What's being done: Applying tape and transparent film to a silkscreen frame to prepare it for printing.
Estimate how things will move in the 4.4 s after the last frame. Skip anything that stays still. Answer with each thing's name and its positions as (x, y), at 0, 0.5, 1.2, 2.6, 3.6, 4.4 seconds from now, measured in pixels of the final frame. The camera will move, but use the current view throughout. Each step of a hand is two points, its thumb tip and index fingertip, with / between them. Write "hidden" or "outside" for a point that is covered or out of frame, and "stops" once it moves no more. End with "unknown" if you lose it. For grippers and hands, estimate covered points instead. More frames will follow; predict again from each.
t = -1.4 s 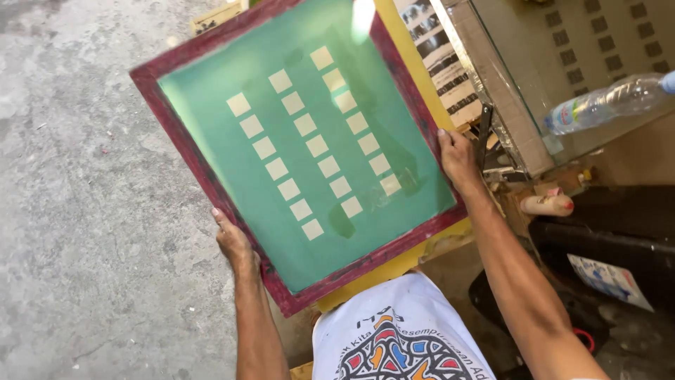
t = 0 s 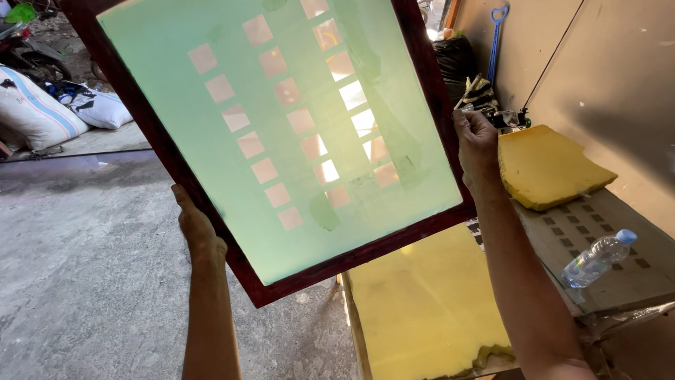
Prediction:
green silkscreen with dark red wooden frame: (290, 116) (267, 100) (266, 160) (282, 181) (286, 190) (371, 239)
left hand: (173, 189)/(200, 182) (185, 208)/(205, 187) (236, 288)/(246, 265) (245, 306)/(257, 286) (244, 313)/(257, 294) (270, 259)/(286, 267)
right hand: (458, 112)/(452, 119) (446, 67)/(441, 74) (387, 70)/(390, 71) (388, 99)/(390, 102) (387, 113)/(390, 117) (487, 280)/(484, 288)

